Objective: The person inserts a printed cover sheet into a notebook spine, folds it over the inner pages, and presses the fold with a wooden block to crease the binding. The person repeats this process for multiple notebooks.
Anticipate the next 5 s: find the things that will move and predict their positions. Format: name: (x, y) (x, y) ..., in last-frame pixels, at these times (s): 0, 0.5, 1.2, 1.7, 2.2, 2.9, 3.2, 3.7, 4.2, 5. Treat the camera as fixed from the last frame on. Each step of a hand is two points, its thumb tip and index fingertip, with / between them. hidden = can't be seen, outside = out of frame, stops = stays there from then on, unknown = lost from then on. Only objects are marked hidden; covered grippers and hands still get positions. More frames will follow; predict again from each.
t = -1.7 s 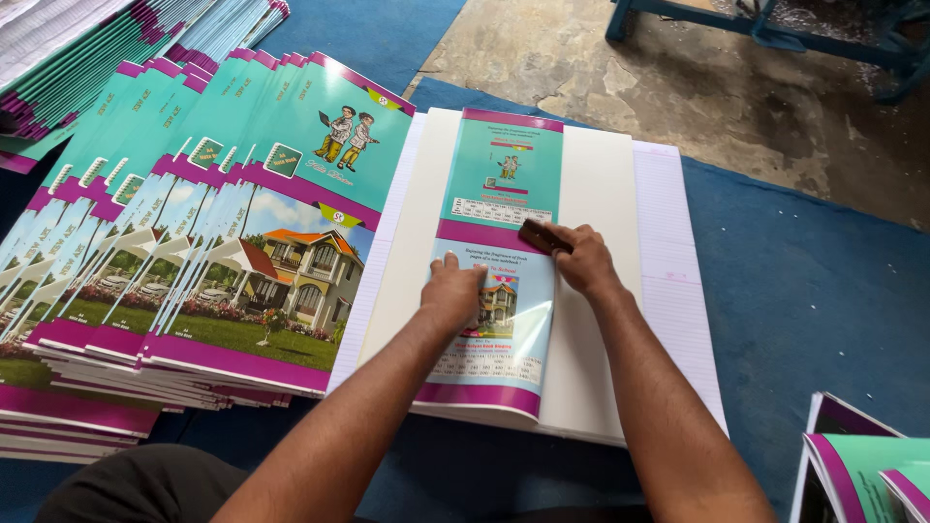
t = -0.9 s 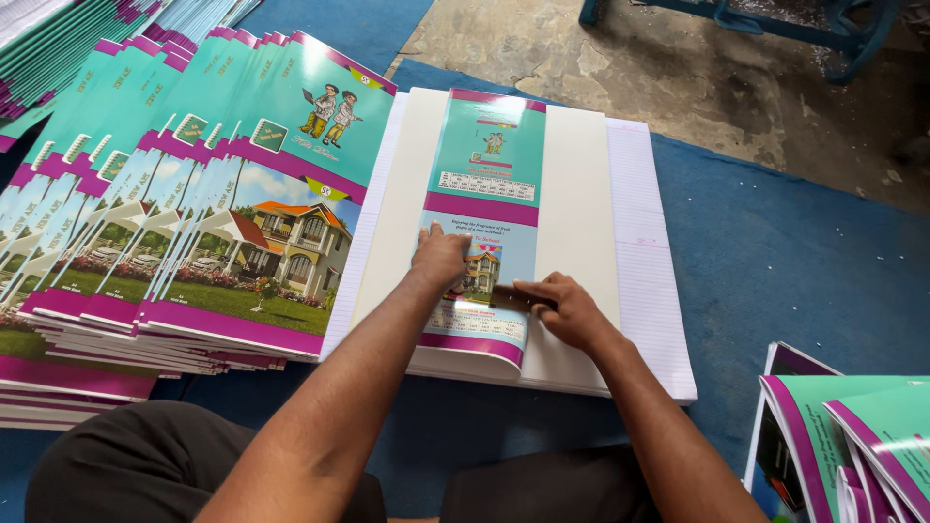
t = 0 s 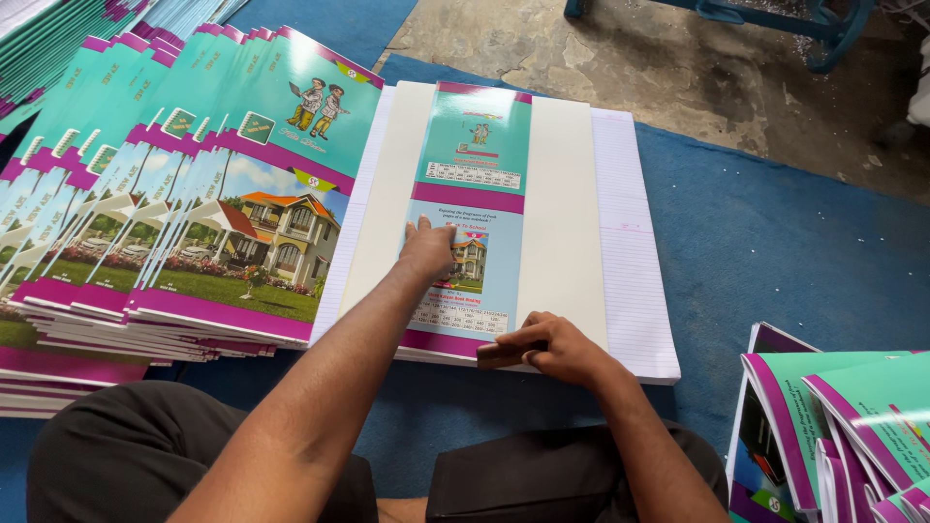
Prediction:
brown wooden block: (509, 353) (625, 287) (644, 324) stops
printed cover sheet with white reverse: (466, 202) (469, 202) (445, 199) (401, 182) (359, 167) (295, 166) stops
left hand: (445, 260)/(454, 224) (502, 289)/(477, 258) (487, 281)/(469, 248) (421, 239)/(406, 228) (348, 212)/(318, 177) (222, 228)/(221, 209) (249, 246)/(202, 198) (247, 243)/(203, 186) (341, 247)/(326, 210) (378, 278)/(368, 254)
right hand: (530, 360)/(499, 339) (620, 300)/(633, 271) (582, 313)/(600, 288) (583, 311)/(602, 287) (583, 311)/(602, 288) (581, 313)/(612, 292) (582, 314)/(617, 294) (576, 309)/(615, 292) (598, 292)/(616, 278) (624, 286)/(624, 271)

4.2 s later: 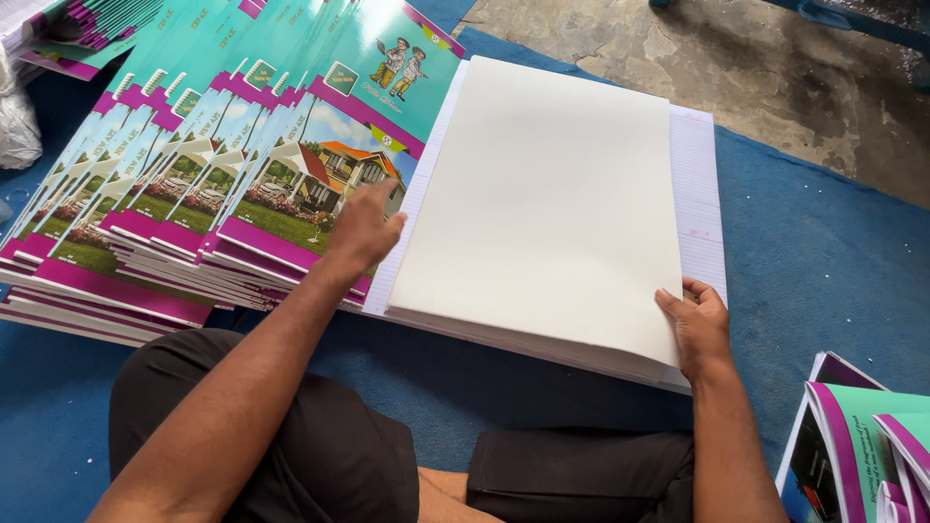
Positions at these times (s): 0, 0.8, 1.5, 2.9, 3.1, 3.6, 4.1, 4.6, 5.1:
printed cover sheet with white reverse: (549, 203) (561, 206) (593, 217) (551, 162) (552, 161) (549, 178) (544, 180) stops
left hand: (405, 215)/(393, 175) (434, 250)/(426, 225) (476, 264)/(464, 245) (502, 228)/(492, 242) (500, 231)/(493, 245) (487, 238)/(458, 211) (462, 231)/(458, 215) (467, 232)/(467, 212) (466, 236)/(470, 208)
right hand: (659, 292)/(677, 280) (690, 289)/(689, 274) (730, 268)/(710, 243) (513, 228)/(517, 217) (546, 191)/(572, 153) (530, 211)/(561, 165) (518, 209)/(551, 167) stops

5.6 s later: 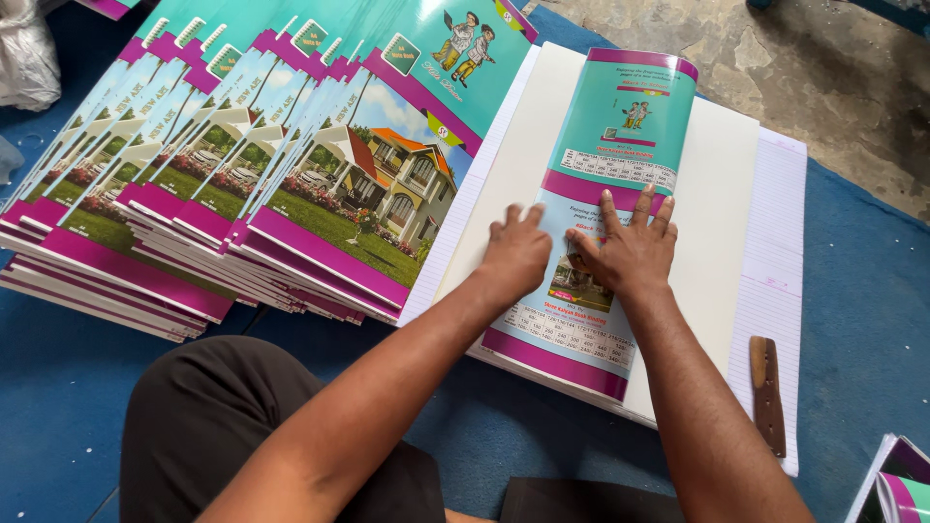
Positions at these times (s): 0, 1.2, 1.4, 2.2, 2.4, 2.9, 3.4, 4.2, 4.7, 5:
brown wooden block: (767, 397) (767, 397) (767, 397) (767, 397) (764, 394) (750, 318) (659, 269) (678, 176) (683, 141) (690, 119)
left hand: (529, 259)/(532, 256) (546, 294)/(560, 234) (548, 294)/(559, 232) (551, 292)/(562, 222) (549, 295)/(561, 221) (550, 294)/(561, 222) (549, 290)/(560, 220) (551, 292)/(560, 229) (569, 263)/(560, 227) (566, 266)/(562, 224)
right hand: (569, 234)/(605, 193) (570, 231)/(640, 201) (575, 236)/(638, 199) (739, 345)/(776, 333) (747, 390)/(769, 383) (733, 322)/(738, 311) (654, 285)/(648, 249) (676, 198)/(680, 167) (681, 165)/(689, 137) (686, 144)/(697, 114)

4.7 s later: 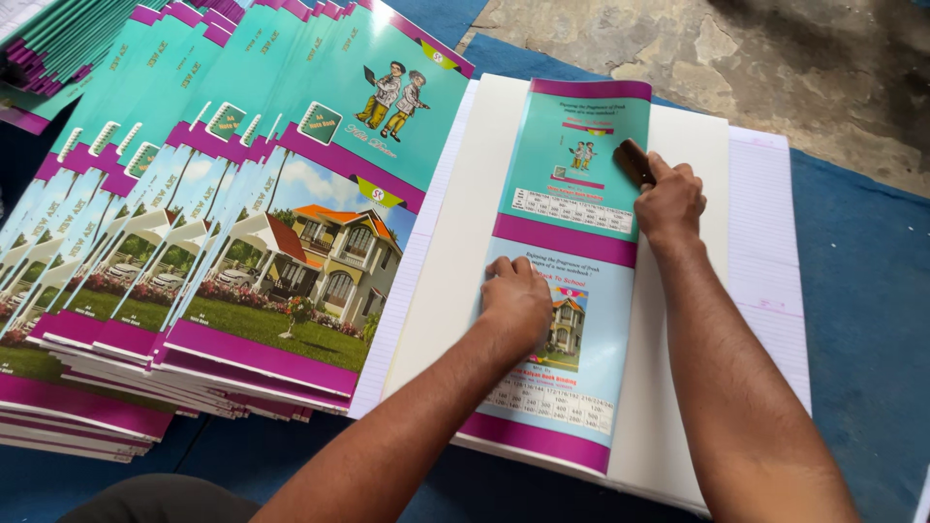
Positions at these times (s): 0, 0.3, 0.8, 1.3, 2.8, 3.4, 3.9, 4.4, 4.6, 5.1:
brown wooden block: (639, 169) (644, 142) (656, 103) (651, 111) (618, 338) (600, 449) (614, 469) (758, 390) (774, 406) (786, 434)
printed cover sheet with white reverse: (562, 250) (562, 255) (564, 250) (561, 250) (561, 245) (554, 245) (562, 250) (560, 255) (557, 254) (536, 246)
left hand: (536, 319)/(522, 278) (533, 323)/(524, 275) (530, 330)/(522, 273) (527, 339)/(523, 276) (519, 346)/(513, 271) (513, 336)/(506, 282) (516, 326)/(524, 309) (634, 398)/(587, 320) (633, 410)/(583, 319) (580, 356)/(557, 334)
right hand: (649, 187)/(654, 154) (652, 162)/(659, 127) (658, 122)/(671, 96) (656, 131)/(661, 105) (632, 347)/(610, 311) (621, 446)/(583, 408) (631, 466)/(595, 426) (754, 400)/(769, 364) (772, 410)/(795, 381) (708, 401)/(730, 371)

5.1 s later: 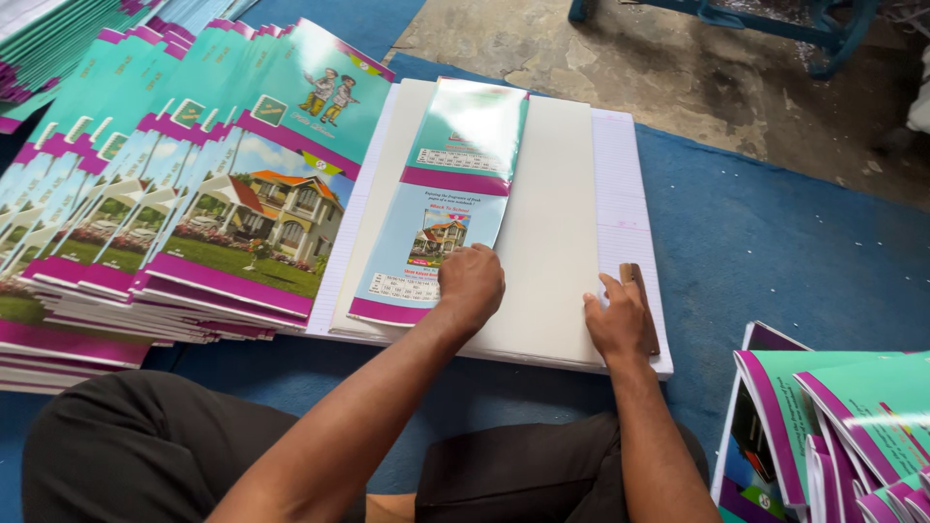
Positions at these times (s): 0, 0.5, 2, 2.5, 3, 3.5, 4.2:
printed cover sheet with white reverse: (450, 190) (421, 171) (285, 167) stops
printed cover sheet with white reverse: (517, 218) (517, 218) (517, 218) (517, 218) (468, 211) stops
left hand: (489, 270)/(472, 257) (429, 234)/(418, 235) (217, 225)/(188, 197) (255, 225)/(257, 194) (351, 258)/(346, 235) (345, 255)/(346, 239) (351, 247)/(347, 244)
right hand: (588, 298)/(603, 276) (571, 299)/(603, 285) (570, 301)/(611, 288) (561, 299)/(608, 286) (590, 284)/(605, 270) stops

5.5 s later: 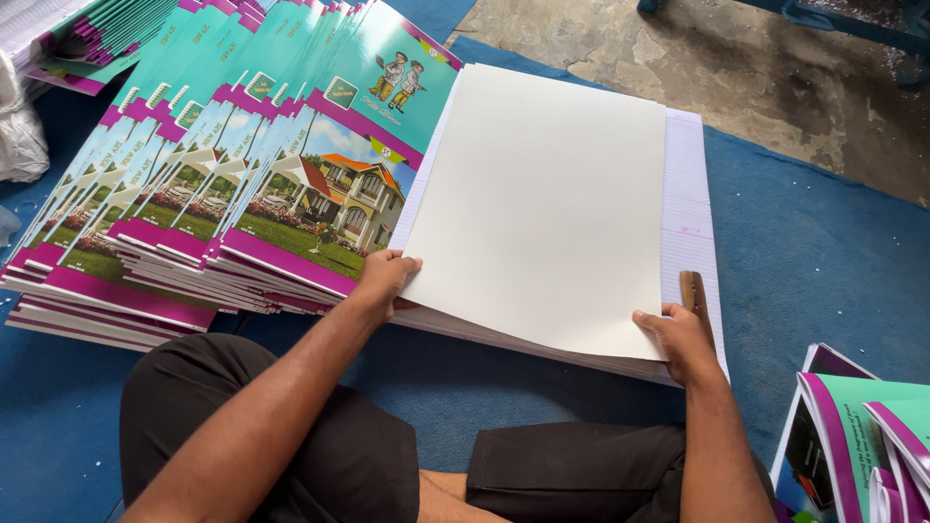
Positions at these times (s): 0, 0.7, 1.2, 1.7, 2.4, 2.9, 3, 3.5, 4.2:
printed cover sheet with white reverse: (546, 206) (557, 205) (546, 204) (542, 205) (541, 205) (549, 205) (548, 205) (557, 207) (589, 215)
left hand: (420, 261)/(416, 258) (436, 281)/(430, 270) (495, 297)/(506, 309) (546, 318)/(550, 337) (574, 333)/(580, 346) (501, 307)/(500, 322) (487, 301)/(486, 314) (407, 256)/(410, 256) (460, 258)/(452, 246)
right hand: (638, 314)/(646, 312) (656, 302)/(672, 282) (642, 309)/(665, 286) (638, 309)/(663, 287) (639, 309)/(663, 287) (659, 308)/(674, 288) (660, 307)/(673, 288) (676, 307)/(687, 289) (724, 286)/(720, 276)

